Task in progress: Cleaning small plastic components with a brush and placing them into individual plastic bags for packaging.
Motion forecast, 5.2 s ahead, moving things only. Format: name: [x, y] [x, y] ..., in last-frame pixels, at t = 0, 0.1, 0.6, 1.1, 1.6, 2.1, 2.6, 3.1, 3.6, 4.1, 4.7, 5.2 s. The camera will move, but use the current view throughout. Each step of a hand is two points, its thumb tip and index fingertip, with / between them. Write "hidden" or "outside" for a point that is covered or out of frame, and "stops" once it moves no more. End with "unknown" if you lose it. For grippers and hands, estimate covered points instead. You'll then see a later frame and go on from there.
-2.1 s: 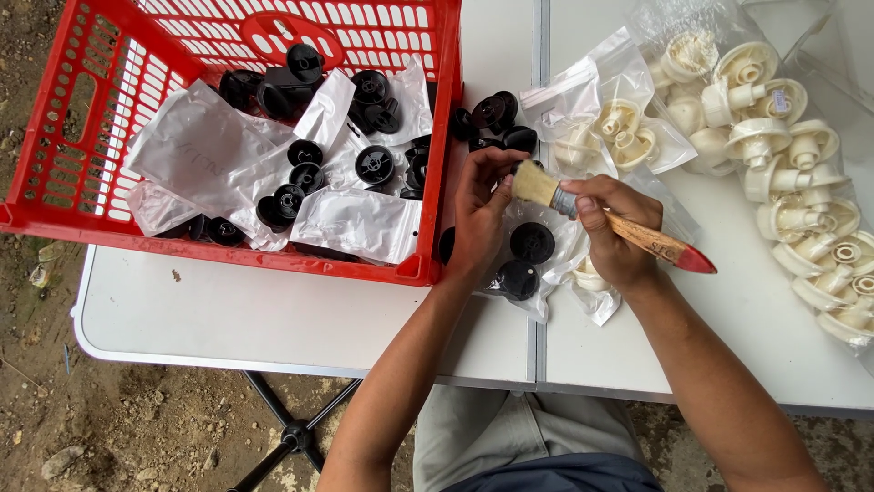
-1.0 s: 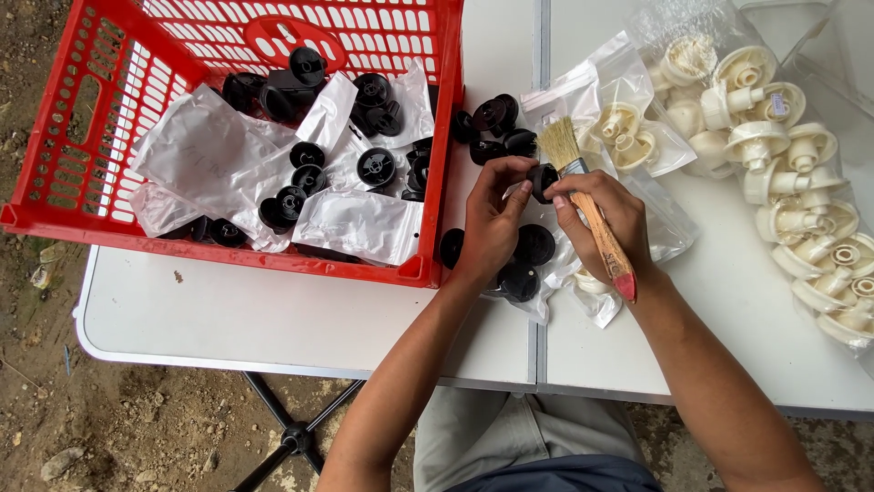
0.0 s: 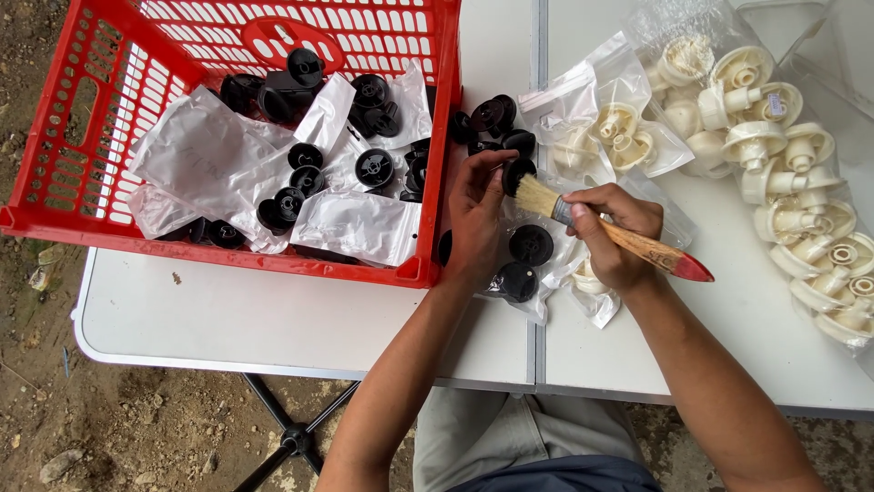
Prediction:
wooden paintbrush with red tip: [608, 228] [601, 216] [595, 189] [604, 176] [630, 162] [620, 164] [615, 173] [628, 172] [619, 173] [609, 186] [599, 195] [591, 196]
black plastic knob: [519, 176] [519, 178] [543, 182] [567, 177] [602, 164] [592, 166] [568, 179] [580, 177] [564, 197] [561, 213] [544, 228] [533, 225]
clear zip bag with black knobs: [526, 260] [526, 260] [526, 260] [526, 260] [547, 248] [546, 246] [547, 244] [546, 240] [552, 245] [554, 245] [533, 253] [530, 248]
left hand: [501, 171]/[502, 154] [502, 171]/[503, 154] [527, 179]/[525, 167] [542, 191]/[533, 168] [579, 235]/[536, 166] [566, 241]/[534, 193] [582, 235]/[542, 193] [579, 233]/[541, 193] [581, 236]/[548, 197] [587, 240]/[556, 197] [524, 206]/[514, 159] [527, 193]/[513, 168]
right hand: [574, 205]/[565, 203] [574, 193]/[566, 183] [535, 207]/[572, 172] [551, 188]/[587, 158] [585, 184]/[613, 149] [576, 183]/[601, 152] [568, 188]/[589, 159] [593, 165]/[598, 159] [566, 194]/[591, 161] [564, 194]/[580, 176] [562, 202]/[566, 190] [560, 228]/[560, 190]

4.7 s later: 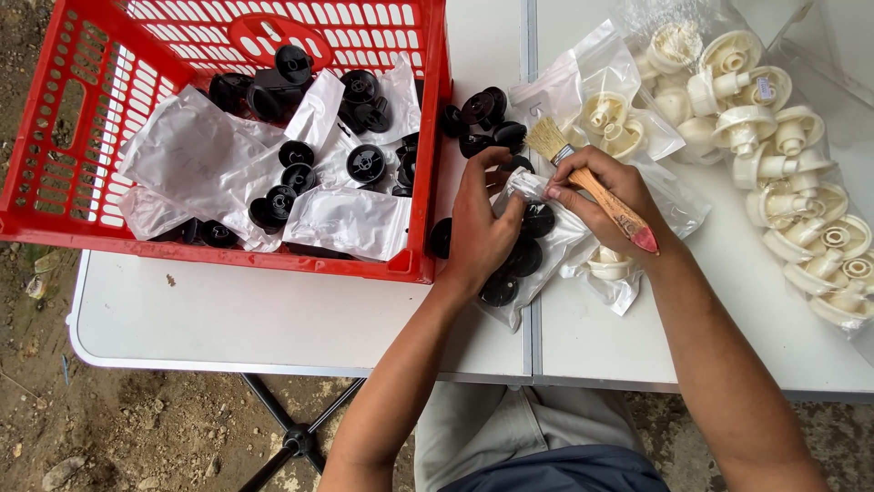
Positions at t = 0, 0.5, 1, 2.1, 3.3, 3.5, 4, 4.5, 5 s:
wooden paintbrush with red tip: [590, 183] [582, 184] [575, 193] [585, 184] [607, 168] [607, 169] [595, 176] [592, 177] [602, 173]
black plastic knob: [537, 219] [526, 216] [510, 217] [508, 223] [495, 215] [497, 213] [503, 219] [513, 228] [497, 220]
clear zip bag with black knobs: [524, 243] [521, 238] [521, 238] [518, 230] [516, 221] [517, 221] [522, 229] [528, 236] [519, 226]
left hand: [516, 197]/[504, 150] [519, 184]/[503, 159] [517, 181]/[503, 159] [512, 198]/[496, 165] [508, 170]/[500, 160] [508, 170]/[503, 165] [518, 172]/[518, 170] [535, 183]/[535, 185] [491, 163]/[503, 168]
right hand: [554, 191]/[557, 180] [553, 218]/[551, 180] [544, 215]/[545, 189] [554, 196]/[558, 174] [560, 179]/[591, 152] [560, 178]/[591, 153] [555, 187]/[578, 163] [549, 189]/[574, 163] [556, 188]/[582, 164]

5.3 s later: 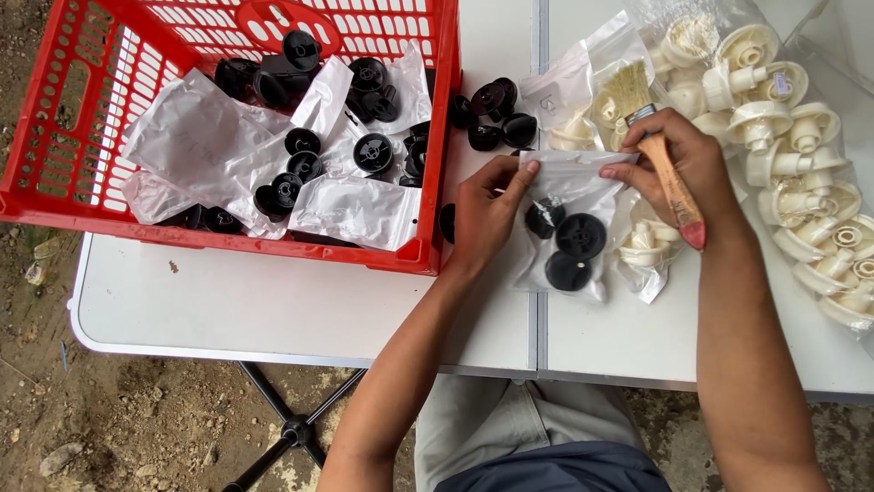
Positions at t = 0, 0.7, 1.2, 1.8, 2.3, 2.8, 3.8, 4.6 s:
wooden paintbrush with red tip: [657, 153] [581, 181] [604, 182] [532, 225] [534, 221] [539, 221] [655, 179] [643, 185]
clear zip bag with black knobs: [567, 225] [567, 243] [597, 253] stops
small empty white zip bag: hidden hidden hidden hidden hidden hidden [551, 180] [536, 164]
large white plastic bag with writing: [198, 134] [198, 134] [198, 134] [231, 139] [194, 119] [221, 92] stops
left hand: [534, 169]/[535, 170] [530, 178]/[521, 158] [558, 241]/[544, 211] [218, 154]/[181, 129] [141, 47]/[141, 53] unknown
right hand: [606, 177]/[628, 151] [548, 177]/[558, 166] [561, 166]/[579, 160] [510, 223]/[512, 208] [510, 224]/[514, 209] [513, 222]/[519, 206] [603, 196]/[629, 161] [587, 196]/[620, 169]

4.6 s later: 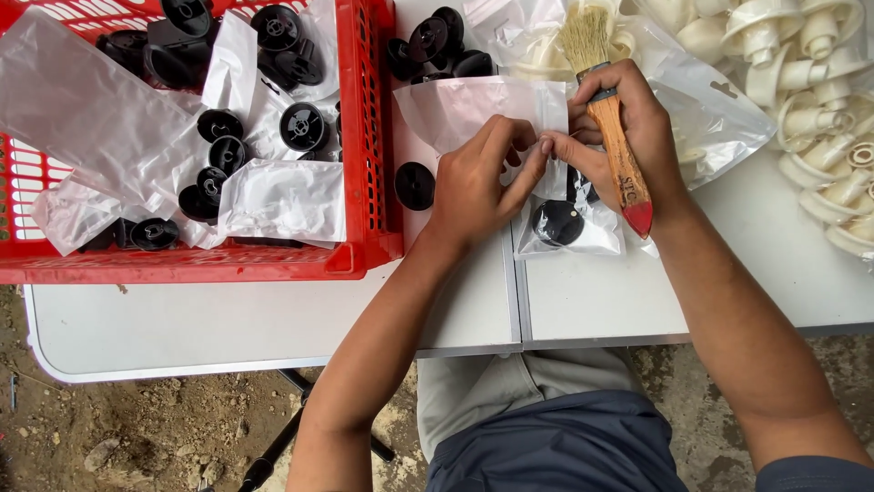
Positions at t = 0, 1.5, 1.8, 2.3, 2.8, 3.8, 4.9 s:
wooden paintbrush with red tip: [610, 120] [593, 116] [580, 130] [576, 131] [571, 134] [597, 114] [583, 123]
small empty white zip bag: [481, 116] [491, 142] [469, 129] [468, 126] [465, 138] [480, 140] [482, 134]
left hand: [544, 146]/[527, 142] [478, 98]/[454, 78] [526, 122]/[492, 154] [514, 106]/[507, 144] [507, 113]/[515, 141] [528, 130]/[527, 138] [547, 166]/[526, 183]
right hand: [548, 143]/[580, 105] [535, 146]/[567, 104] [529, 145]/[558, 120] [539, 135]/[550, 125] [538, 135]/[546, 128] [541, 123]/[573, 101] [541, 125]/[563, 115]

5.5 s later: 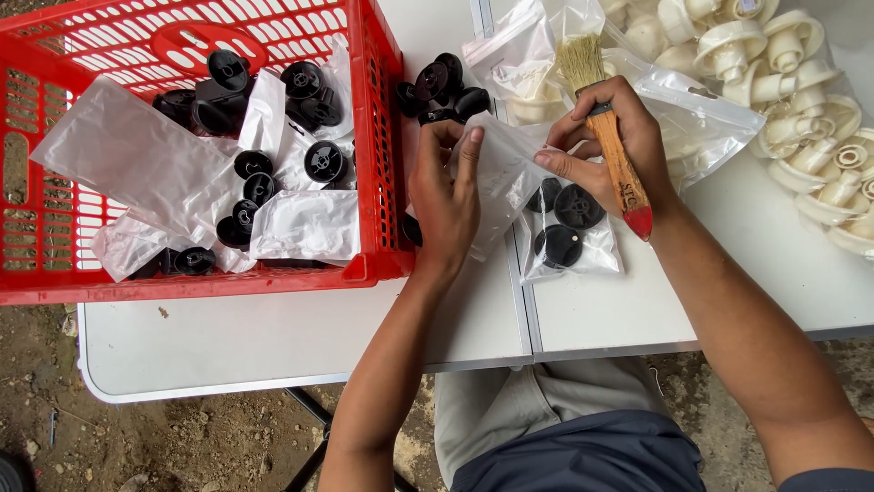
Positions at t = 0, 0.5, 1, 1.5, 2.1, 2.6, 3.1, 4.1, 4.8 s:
wooden paintbrush with red tip: [606, 134] [596, 136] [594, 134] [588, 133] [559, 152] [573, 152] [537, 187] [554, 195] [557, 205]
small empty white zip bag: [497, 180] [504, 187] [494, 188] [498, 180] [491, 265] stops
black plastic knob: [412, 228] hidden hidden hidden [500, 155] [480, 126] [470, 130] [476, 143] [479, 144]
left hand: [482, 134]/[472, 141] [457, 177]/[471, 146] [445, 262]/[445, 194] [428, 281]/[426, 208] [506, 151]/[506, 130] [483, 140]/[469, 127] [461, 134]/[463, 125] [463, 143]/[462, 110] [462, 144]/[470, 123]
right hand: [543, 160]/[580, 117] [545, 156]/[571, 123] [545, 151]/[566, 123] [543, 151]/[563, 122] [519, 170]/[533, 144] [542, 133]/[535, 105] [511, 174]/[514, 146] [522, 178]/[508, 162] [526, 185]/[506, 180]

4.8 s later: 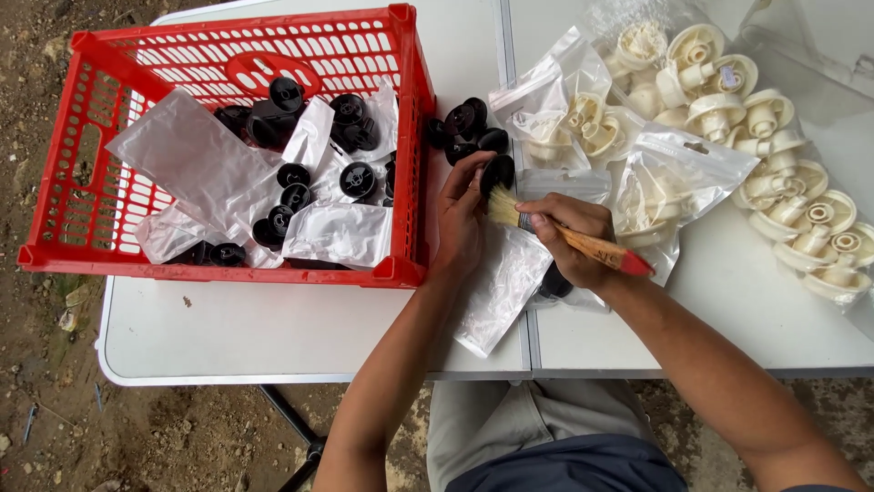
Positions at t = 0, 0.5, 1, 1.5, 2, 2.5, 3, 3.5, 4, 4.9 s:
right hand: [538, 214]/[520, 208] [544, 218]/[526, 209] [536, 221]/[518, 209] [535, 225]/[518, 224] [549, 215]/[530, 205] [542, 216]/[524, 204] [533, 221]/[520, 217] [543, 212]/[526, 200] [543, 208]/[527, 198] [553, 205]/[535, 189]

